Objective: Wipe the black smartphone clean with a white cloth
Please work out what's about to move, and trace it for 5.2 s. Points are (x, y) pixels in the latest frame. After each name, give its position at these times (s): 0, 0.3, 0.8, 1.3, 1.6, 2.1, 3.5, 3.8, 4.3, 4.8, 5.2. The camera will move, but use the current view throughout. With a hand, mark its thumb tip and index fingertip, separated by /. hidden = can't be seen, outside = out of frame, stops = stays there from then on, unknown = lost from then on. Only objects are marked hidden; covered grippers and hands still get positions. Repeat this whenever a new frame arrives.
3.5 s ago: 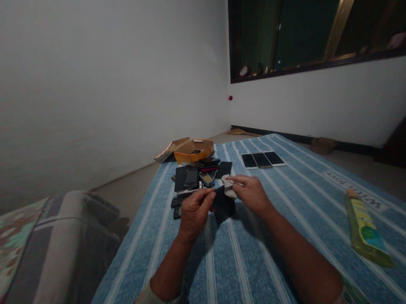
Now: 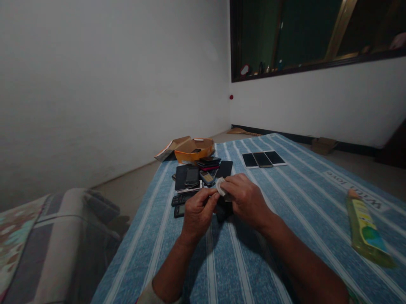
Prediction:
white cloth: (220, 186) (222, 187) (219, 189) (220, 190) (220, 190) (222, 191) (237, 189) (227, 184) (225, 192) (242, 171) (219, 184)
left hand: (218, 195)/(221, 195) (218, 196)/(221, 197) (217, 197)/(221, 202) (217, 196)/(221, 195) (218, 196)/(222, 196) (218, 195)/(222, 197) (219, 196)/(222, 196) (220, 197)/(223, 199) (219, 196)/(223, 198) (219, 196)/(222, 198) (219, 197)/(222, 203)
right hand: (228, 191)/(220, 194) (232, 191)/(216, 190) (224, 192)/(213, 192) (224, 196)/(216, 196) (226, 196)/(217, 196) (228, 196)/(220, 196) (239, 186)/(239, 194) (233, 186)/(228, 191) (231, 192)/(228, 199) (243, 174)/(236, 172) (225, 187)/(215, 185)

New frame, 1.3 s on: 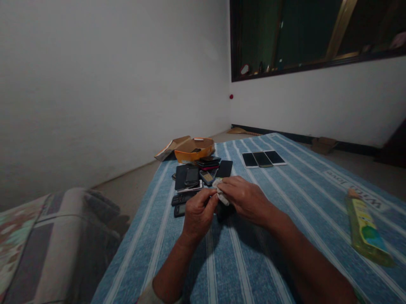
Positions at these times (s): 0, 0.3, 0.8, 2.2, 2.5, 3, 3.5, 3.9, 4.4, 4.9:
black smartphone: (225, 208) (224, 207) (224, 207) (227, 202) (227, 203) (226, 204) (228, 200) (225, 207) stops
white cloth: (220, 190) (220, 190) (222, 191) (237, 188) (227, 183) (225, 191) (241, 171) (219, 184) (221, 188) (224, 193)
left hand: (217, 195)/(221, 195) (218, 196)/(222, 195) (218, 195)/(222, 196) (219, 195)/(222, 196) (219, 197)/(223, 199) (219, 196)/(223, 198) (219, 195)/(221, 197) (219, 197)/(222, 203) (218, 196)/(222, 197) (221, 197)/(224, 198)
right hand: (224, 195)/(216, 195) (226, 196)/(217, 196) (228, 195)/(220, 196) (239, 186)/(239, 194) (233, 186)/(227, 191) (231, 192)/(228, 198) (242, 173)/(235, 172) (225, 187)/(215, 184) (224, 194)/(221, 198) (229, 195)/(226, 199)

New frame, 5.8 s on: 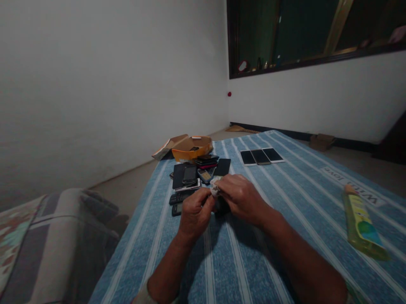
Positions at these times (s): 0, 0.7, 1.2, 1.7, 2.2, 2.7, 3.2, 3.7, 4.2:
black smartphone: (221, 204) (224, 201) (225, 202) (225, 204) (228, 206) (228, 201) (226, 197) (221, 196) (220, 196)
white cloth: (215, 187) (225, 186) (224, 189) (222, 193) (224, 197) (230, 191) (235, 184) (226, 179) (220, 187)
left hand: (215, 195)/(219, 200) (216, 195)/(220, 196) (216, 194)/(220, 196) (219, 197)/(219, 184) (223, 200)/(225, 191) (221, 197)/(221, 192) (217, 194)/(218, 194) (210, 189)/(209, 188) (210, 197)/(209, 195)
right hand: (222, 191)/(217, 194) (229, 191)/(226, 195) (229, 192)/(227, 197) (228, 195)/(225, 200) (228, 199)/(225, 207) (236, 194)/(230, 200) (239, 189)/(236, 194) (230, 185)/(226, 188) (225, 191)/(222, 196)

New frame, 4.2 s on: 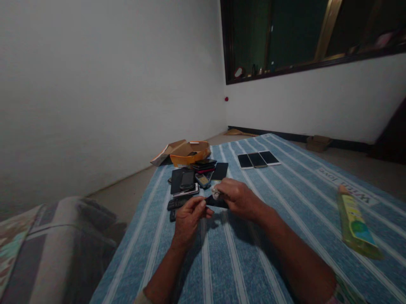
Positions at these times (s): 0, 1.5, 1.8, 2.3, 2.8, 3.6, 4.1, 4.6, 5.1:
black smartphone: (216, 201) (227, 213) (224, 214) (225, 212) stops
white cloth: (216, 192) (210, 219) (223, 210) (228, 206) (216, 215) (239, 197) (214, 213) (214, 213) (233, 202)
left hand: (207, 202)/(206, 200) (210, 223)/(214, 230) (210, 224)/(215, 225) (211, 219)/(215, 216) (211, 217)/(217, 217) (210, 216)/(215, 223) (210, 217)/(216, 220) (211, 217)/(216, 220) (211, 217)/(215, 224)
right hand: (221, 195)/(218, 201) (217, 220)/(213, 223) (228, 209)/(223, 212) (233, 206)/(227, 208) (220, 216)/(214, 216) (244, 199)/(239, 204) (220, 215)/(214, 215) (219, 215)/(216, 218) (235, 202)/(233, 207)

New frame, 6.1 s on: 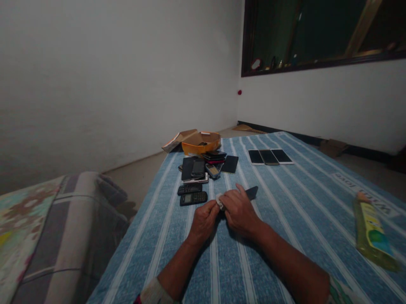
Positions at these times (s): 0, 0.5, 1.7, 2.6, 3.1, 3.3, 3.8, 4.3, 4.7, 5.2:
white cloth: (220, 203) (235, 198) (254, 186) (222, 201) (230, 199) (221, 203) (233, 197) (230, 196) (228, 198) (223, 203)
left hand: (220, 204)/(221, 215) (221, 205)/(224, 211) (220, 204)/(223, 213) (220, 204)/(224, 209) (221, 204)/(224, 210) (220, 204)/(221, 214) (221, 203)/(224, 210) stops
right hand: (225, 206)/(219, 204) (239, 198)/(235, 201) (257, 188)/(254, 192) (227, 205)/(220, 200) (233, 201)/(227, 200) (226, 207)/(219, 203) (239, 198)/(233, 200) (235, 201)/(228, 193) (233, 202)/(229, 203) (228, 205)/(224, 205)

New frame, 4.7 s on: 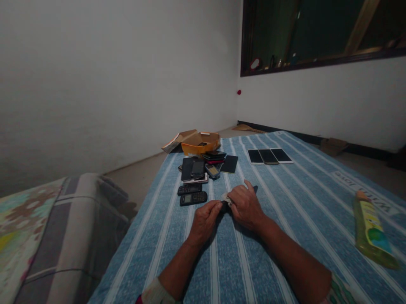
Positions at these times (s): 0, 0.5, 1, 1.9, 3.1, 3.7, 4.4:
white cloth: (227, 198) (223, 203) (224, 201) (220, 204) (230, 202) (229, 202) hidden

